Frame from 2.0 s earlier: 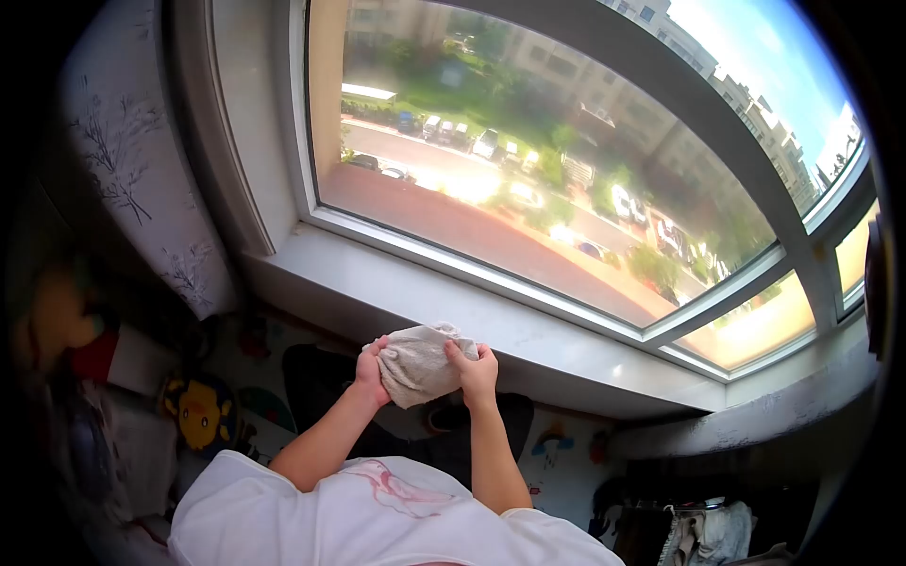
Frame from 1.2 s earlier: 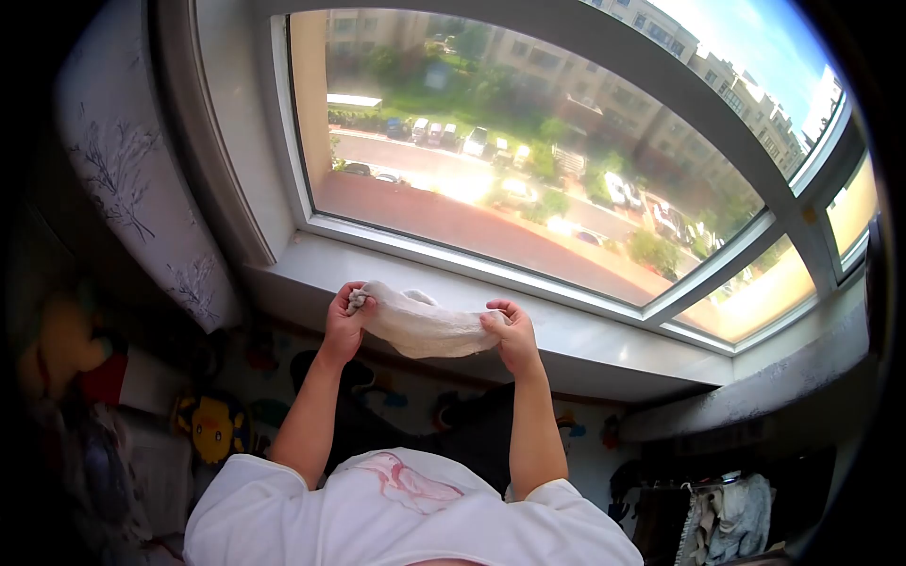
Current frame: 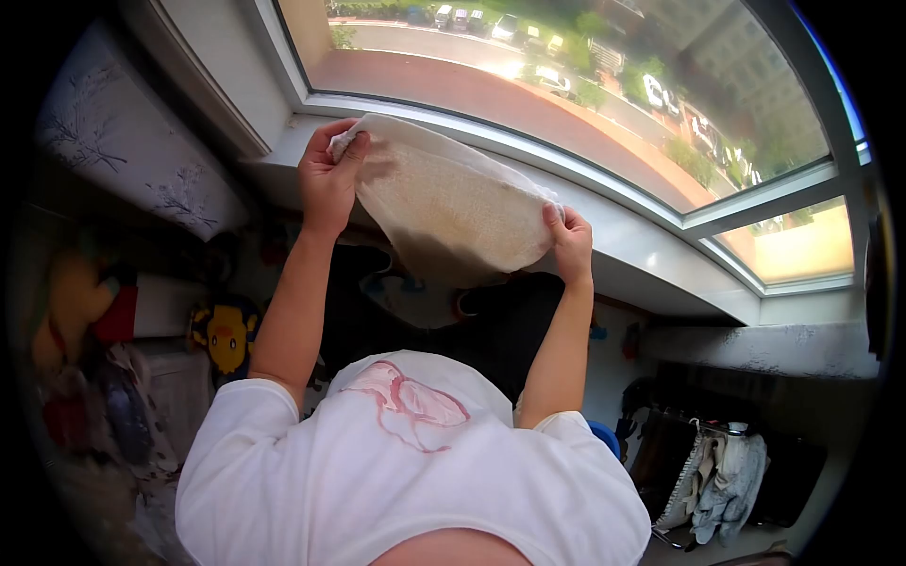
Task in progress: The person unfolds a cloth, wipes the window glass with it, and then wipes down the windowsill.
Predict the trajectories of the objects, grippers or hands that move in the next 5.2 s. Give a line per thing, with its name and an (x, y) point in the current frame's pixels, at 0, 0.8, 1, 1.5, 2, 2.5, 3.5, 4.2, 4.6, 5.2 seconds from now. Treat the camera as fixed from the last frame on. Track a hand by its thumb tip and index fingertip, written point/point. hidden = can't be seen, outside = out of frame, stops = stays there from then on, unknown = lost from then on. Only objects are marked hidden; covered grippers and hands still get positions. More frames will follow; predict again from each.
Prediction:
beige cleaning cloth: (450, 201) (484, 175) (506, 144) (557, 145) (478, 191) (467, 213) (491, 181) (472, 169) (485, 111) (486, 130)
left hand: (362, 137)/(362, 125) (367, 143)/(380, 145) (408, 209)/(422, 182) (492, 252)/(500, 220) (460, 208)/(472, 185) (455, 215)/(479, 199) (348, 154)/(359, 137) (329, 78)/(333, 72) (324, 2)/outside outside
right hand: (546, 207)/(537, 214) (608, 79)/(588, 83) (594, 33)/(571, 34) outside/(625, 4) (578, 135)/(543, 134) (506, 195)/(497, 208) (624, 150)/(637, 158) (598, 149)/(606, 138) (649, 99)/(651, 106) (621, 115)/(626, 119)

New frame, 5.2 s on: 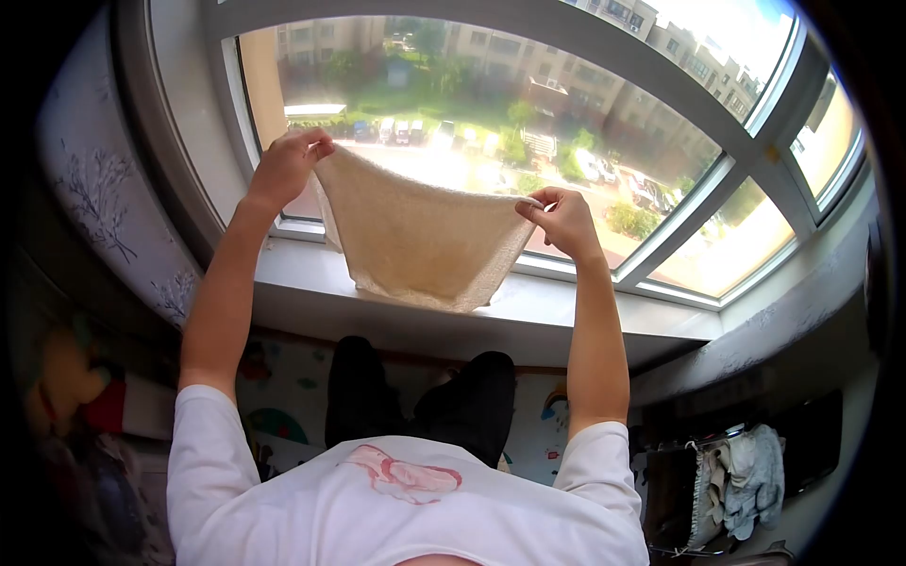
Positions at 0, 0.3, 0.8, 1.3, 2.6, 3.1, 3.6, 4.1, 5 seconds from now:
beige cleaning cloth: (422, 241) (422, 229) (483, 40) (470, 55) (556, 89) (527, 76) (535, 64) (534, 55) (679, 152)
left hand: (331, 146)/(323, 144) (345, 124)/(348, 126) outside (477, 6)/outside (524, 15)/outside (529, 30)/outside (500, 19)/outside (472, 9)/outside (690, 114)/(707, 76)
right hand: (517, 206)/(525, 206) (525, 197)/(518, 206) (532, 1)/outside (469, 21)/outside (613, 67)/(644, 36) (525, 39)/outside (556, 25)/(614, 6) (570, 41)/(594, 9) (724, 133)/(751, 138)

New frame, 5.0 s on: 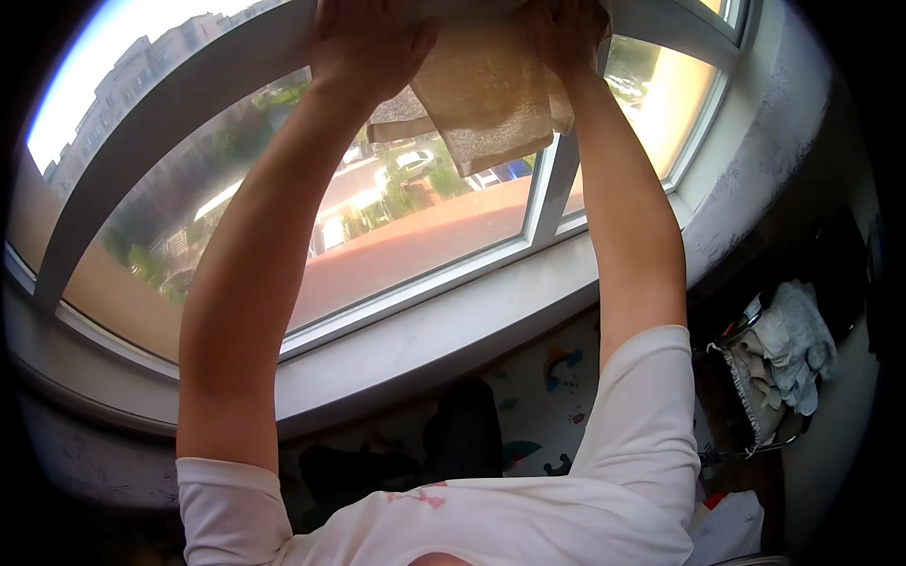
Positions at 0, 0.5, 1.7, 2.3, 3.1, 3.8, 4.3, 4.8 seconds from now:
beige cleaning cloth: (478, 74) (322, 104) (87, 287) (127, 233) (175, 223) (200, 254) (242, 241) (320, 348)
left hand: (440, 19)/outside (250, 75)/(198, 31) (52, 279)/(36, 274) (93, 212)/(50, 205) (152, 210)/(108, 195) (187, 250)/(148, 235) (252, 257)/(265, 239) (231, 376)/(236, 350)
right hand: (540, 1)/outside (342, 23)/outside (69, 266)/(41, 234) (134, 169)/(107, 118) (200, 184)/(191, 117) (212, 255)/(206, 200) (250, 248)/(231, 228) (372, 292)/(320, 269)

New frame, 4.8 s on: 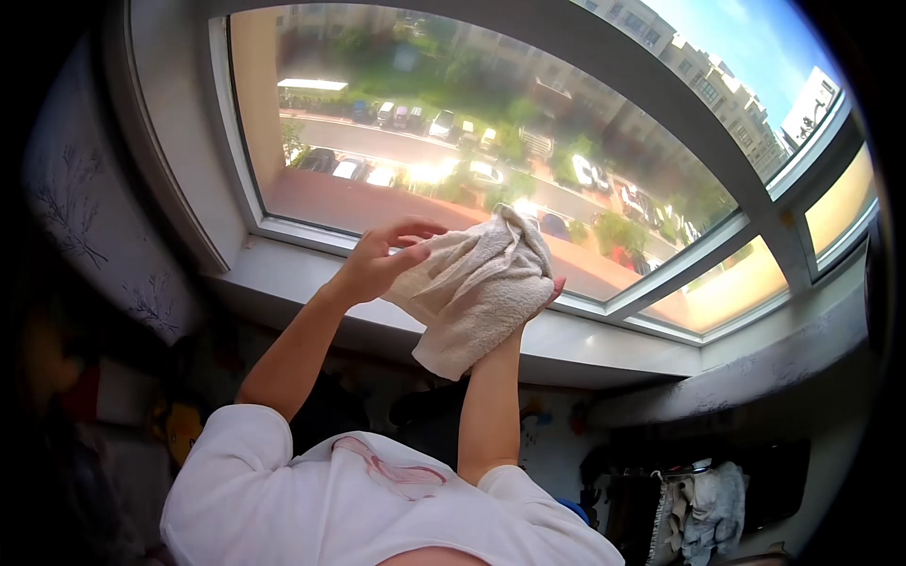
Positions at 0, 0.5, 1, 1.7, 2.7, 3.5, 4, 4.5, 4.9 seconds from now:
beige cleaning cloth: (478, 283) (605, 192) (490, 135) (467, 98) (396, 117) (371, 110) (317, 141) (282, 93) (313, 105)
left hand: (425, 250)/(435, 231) (220, 277)/(232, 283) (232, 264)/(234, 275) (230, 267)/(236, 279) (234, 276)/(245, 287) stops
right hand: (568, 277)/(529, 229) (621, 132)/(647, 149) (447, 158)/(442, 122) (413, 102)/(444, 64) (390, 142)/(379, 101) (369, 107)/(364, 70) (321, 156)/(291, 132) (278, 92)/(258, 61) (314, 107)/(296, 80)

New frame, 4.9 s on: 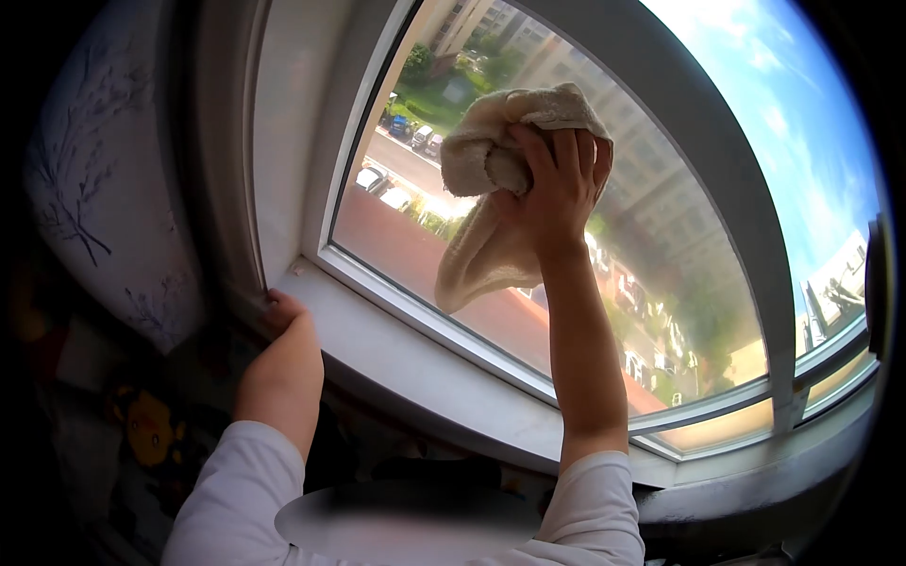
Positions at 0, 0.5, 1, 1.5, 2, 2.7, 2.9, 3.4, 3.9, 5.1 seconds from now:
beige cleaning cloth: (510, 177) (437, 147) (427, 114) (421, 125) (398, 153) (393, 125) (392, 116) (387, 118) (359, 239) (340, 302)
right hand: (504, 176)/(507, 132) (417, 139)/(421, 96) (411, 70)/(421, 44) (410, 74)/(425, 56) (390, 119)/(403, 103) (368, 79)/(393, 58) (361, 57)/(384, 39) (374, 58)/(390, 41) (348, 226)/(352, 196) (338, 305)/(341, 287)

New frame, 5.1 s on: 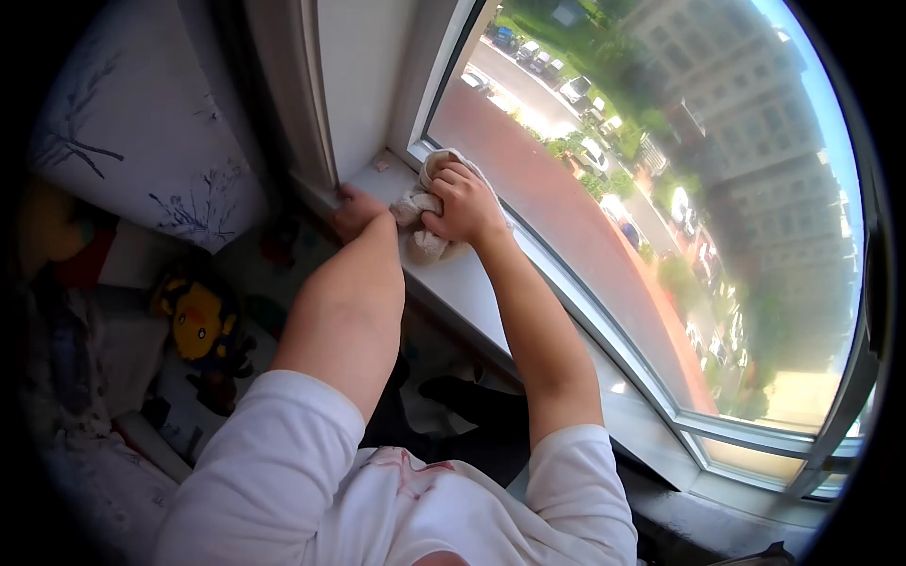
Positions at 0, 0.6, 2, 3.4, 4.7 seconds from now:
beige cleaning cloth: (428, 209) (444, 230) (411, 152) (623, 364) (521, 290)
left hand: (341, 189)/(345, 216) (336, 191)/(341, 216) (335, 191)/(337, 217) (340, 192)/(338, 206) (329, 207)/(323, 192)
right hand: (425, 213)/(431, 191) (423, 282)/(428, 224) (413, 165)/(431, 143) (631, 371)/(649, 368) (487, 303)/(509, 292)

